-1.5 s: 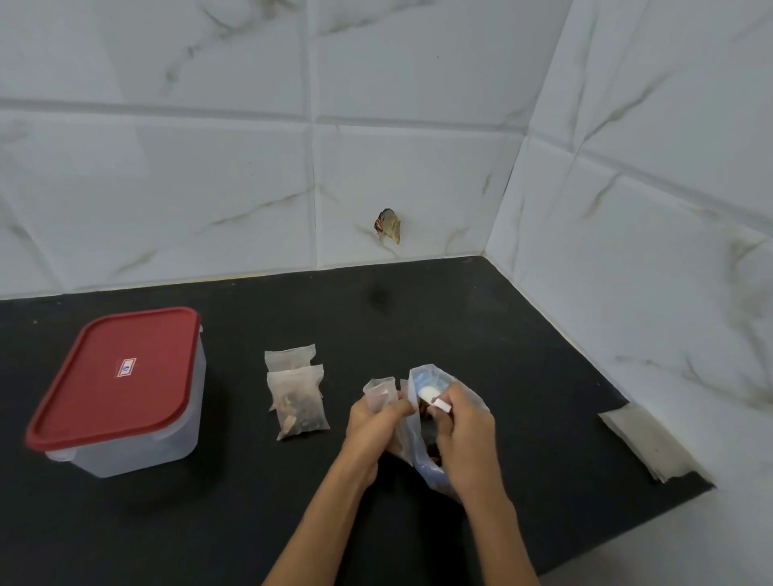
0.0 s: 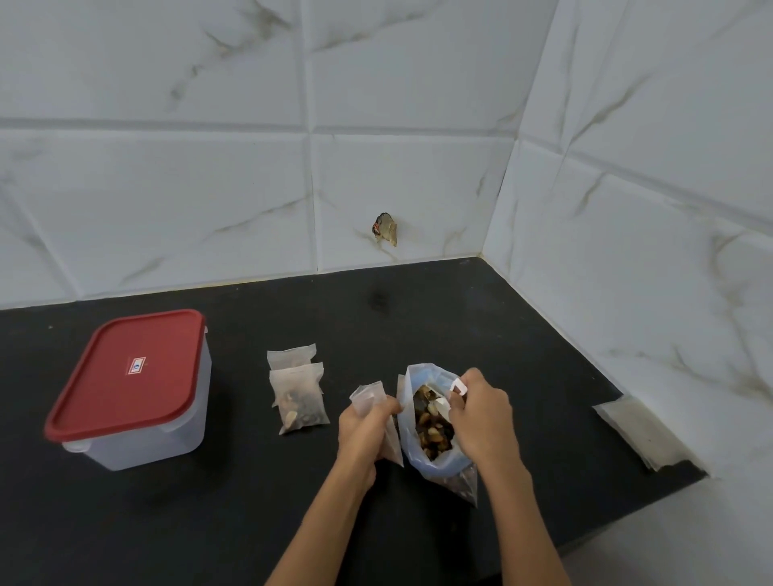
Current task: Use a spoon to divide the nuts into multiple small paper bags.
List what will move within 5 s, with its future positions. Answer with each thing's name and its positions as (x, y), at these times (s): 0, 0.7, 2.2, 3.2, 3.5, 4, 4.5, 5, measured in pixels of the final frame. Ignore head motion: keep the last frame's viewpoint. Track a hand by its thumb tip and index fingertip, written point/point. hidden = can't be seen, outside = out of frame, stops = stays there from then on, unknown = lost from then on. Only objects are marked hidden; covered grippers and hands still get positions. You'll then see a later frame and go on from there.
white plastic measuring spoon: (451, 398) (433, 400) (450, 406) (436, 406) (459, 401) (452, 362) (459, 367) (448, 420)
blue plastic bag of nuts: (435, 429) (429, 426) (428, 425) (433, 431) (444, 454) stops
small translucent paper bag: (377, 414) (383, 417) (384, 418) (382, 421) (376, 408) (424, 387) (431, 384) (399, 391)
left hand: (400, 408)/(396, 403) (410, 413)/(409, 410) (413, 417)/(404, 406) (403, 433)/(395, 408) (403, 414)/(384, 393) (446, 394)/(427, 383) (458, 393)/(440, 376) (445, 401)/(409, 376)
right hand: (450, 387)/(455, 380) (436, 400)/(434, 403) (454, 401)/(458, 400) (452, 406)/(458, 406) (476, 402)/(472, 403) (464, 353)/(464, 351) (458, 366)/(464, 364) (458, 415)/(463, 417)

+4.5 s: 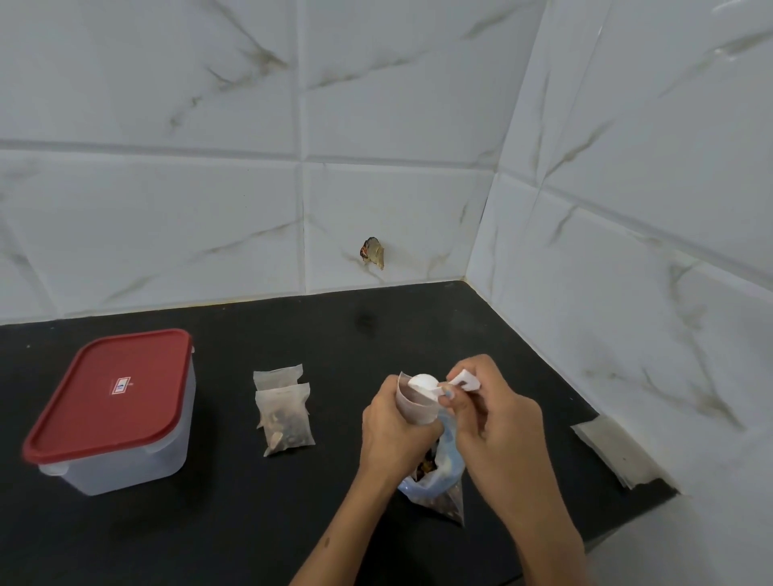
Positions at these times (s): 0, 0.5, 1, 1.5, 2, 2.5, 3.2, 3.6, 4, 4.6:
white plastic measuring spoon: (442, 385) (432, 439) stops
small translucent paper bag: (415, 404) (384, 410) (378, 425) (374, 420) (380, 451) (382, 443) (370, 447) (320, 449) (298, 443) (288, 443)
left hand: (442, 412)/(424, 396) (429, 420)/(395, 396) (357, 384)/(391, 400) (355, 399)/(360, 390) (372, 417)/(376, 417) (371, 408)/(378, 417) (357, 414)/(363, 422) (285, 420)/(302, 424) (274, 445)/(255, 427) (369, 378)/(360, 364)
right hand: (441, 385)/(446, 383) (442, 435)/(446, 437) (381, 409)/(387, 395) (392, 396)/(389, 377) (376, 417)/(378, 420) (383, 416)/(380, 422) (392, 431)/(389, 432) (344, 420)/(340, 423) (316, 413)/(313, 412) (394, 365)/(406, 351)

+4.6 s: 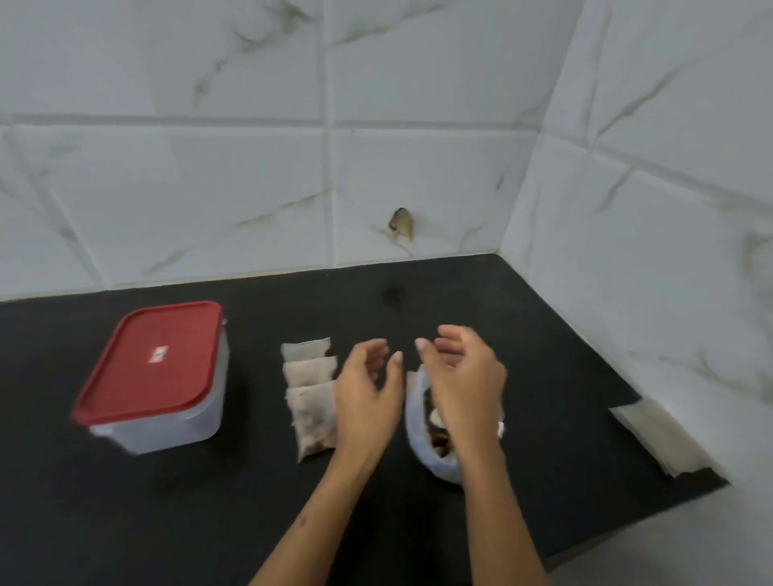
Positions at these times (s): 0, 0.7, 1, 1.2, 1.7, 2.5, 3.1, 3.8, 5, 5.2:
white plastic measuring spoon: (444, 420) (444, 420) (444, 420) (444, 420) hidden hidden (466, 419) (466, 416) (480, 378) (485, 402)
blue plastic bag of nuts: (435, 435) (435, 435) (435, 435) (435, 435) (435, 435) (435, 435) (435, 435) (456, 423) (458, 400) (460, 409)
small translucent paper bag: (661, 436) (680, 436) (696, 429) (699, 395) (462, 353) (408, 386) (407, 376) (402, 389) (408, 421) (405, 432)
left hand: (397, 353)/(388, 338) (666, 398)/(627, 419) (662, 385)/(643, 412) (670, 383)/(639, 362) (502, 367)/(474, 326) (429, 401)/(410, 370) (430, 389)/(406, 355) (430, 402)/(401, 379) (437, 407)/(423, 391) (432, 422)/(419, 401)
right hand: (423, 340)/(436, 327) (697, 458)/(683, 475) (722, 463)/(712, 463) (713, 432)/(713, 430) (493, 380)/(490, 381) (407, 400)/(401, 371) (487, 394)/(487, 392) (489, 423)/(491, 419) (493, 402)/(491, 395) (495, 424)/(495, 416)

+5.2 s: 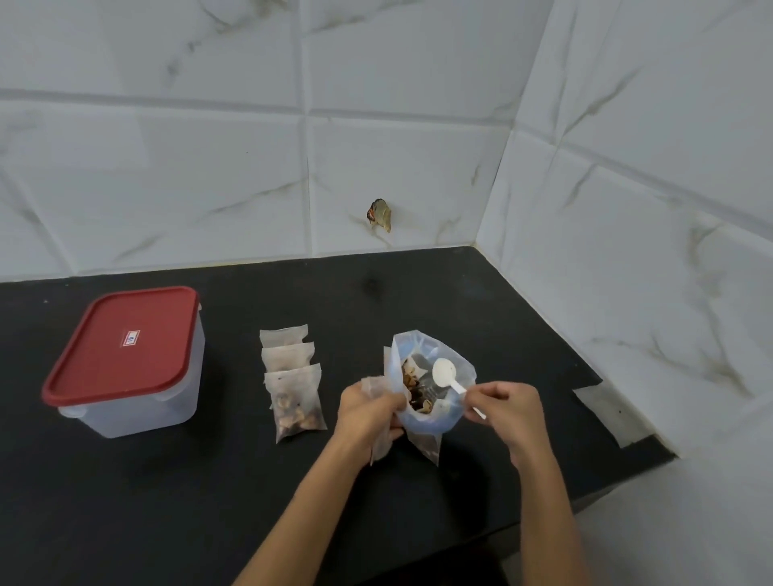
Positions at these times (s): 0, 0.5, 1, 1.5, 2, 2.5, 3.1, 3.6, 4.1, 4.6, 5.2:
white plastic measuring spoon: (455, 384) (437, 381) (438, 382) (442, 397) (438, 403) (451, 384) (477, 338) (454, 339) (448, 376) (443, 388) (440, 387)
blue plastic bag of nuts: (429, 387) (412, 389) (410, 391) (421, 393) (421, 395) (441, 389) (441, 389) (441, 389) (441, 389) (427, 394) (427, 400)
small translucent paper bag: (378, 412) (369, 416) (381, 430) (387, 427) (384, 427) (377, 403) (431, 364) (429, 361) (375, 375) (382, 405) (383, 407)
left hand: (404, 402)/(392, 384) (408, 409)/(384, 393) (412, 423)/(389, 405) (414, 422)/(387, 399) (410, 420)/(384, 403) (407, 407)/(382, 390) (446, 373)/(429, 336) (454, 367)/(435, 343) (405, 387)/(377, 365) (408, 397)/(387, 384) (407, 400)/(388, 389)
right hand: (464, 403)/(464, 396) (434, 383)/(435, 379) (438, 375)/(441, 374) (443, 391)/(447, 392) (441, 400)/(445, 403) (459, 382)/(460, 383) (489, 329)/(487, 329) (452, 352)/(447, 341) (446, 371)/(447, 371) (439, 384)/(441, 385) (438, 383)/(438, 385)

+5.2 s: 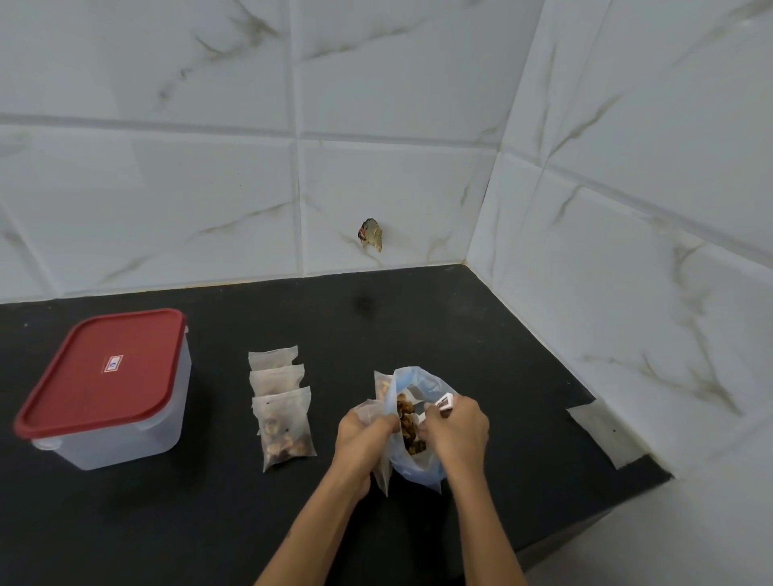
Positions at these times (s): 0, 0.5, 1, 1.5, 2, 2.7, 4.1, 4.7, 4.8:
white plastic measuring spoon: (432, 410) (430, 417) (428, 417) (447, 403) (419, 379) (430, 407) (445, 426) (430, 424) (430, 423)
blue plastic bag of nuts: (417, 428) (419, 431) (419, 428) (421, 433) (421, 433) (421, 433) (438, 436) (438, 443) (438, 442)
small translucent paper bag: (374, 431) (374, 436) (373, 433) (376, 398) (396, 395) (370, 420) (388, 441) (384, 447) (384, 447)
left hand: (399, 424)/(379, 412) (398, 434)/(380, 415) (398, 430)/(384, 412) (401, 411)/(380, 385) (429, 403)/(404, 379) (414, 424)/(372, 408) (418, 447)/(396, 417) (405, 454)/(400, 420) (404, 454)/(399, 419)
right hand: (430, 405)/(430, 407) (430, 414)/(432, 416) (432, 417)/(430, 418) (456, 406)/(455, 402) (418, 390)/(414, 381) (428, 399)/(431, 399) (451, 425)/(448, 425) (438, 429)/(437, 426) (438, 430)/(438, 425)

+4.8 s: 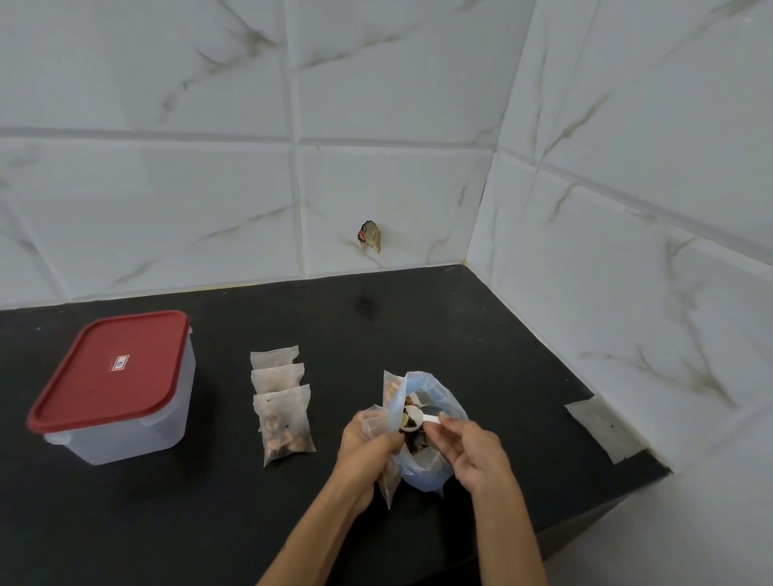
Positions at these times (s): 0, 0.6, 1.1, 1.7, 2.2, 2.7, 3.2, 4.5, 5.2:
white plastic measuring spoon: (426, 418) (445, 416) (437, 424) (425, 428) (439, 416) (453, 369) (413, 381) (411, 372) (418, 358)
small translucent paper bag: (380, 441) (375, 430) (385, 435) (380, 436) (375, 413) (399, 392) (396, 394) (401, 388) (409, 378)
left hand: (400, 449)/(395, 414) (401, 433)/(379, 405) (407, 440)/(399, 407) (400, 444)/(387, 405) (406, 426)/(386, 398) (418, 407)/(397, 374) (427, 399)/(400, 374) (421, 385)/(401, 366) (433, 377)/(405, 357)
right hand: (434, 424)/(434, 420) (454, 414)/(455, 412) (441, 425)/(440, 425) (431, 432)/(430, 429) (448, 425)/(450, 420) (464, 368)/(461, 365) (415, 393)/(409, 379) (424, 379)/(410, 366) (428, 361)/(418, 347)

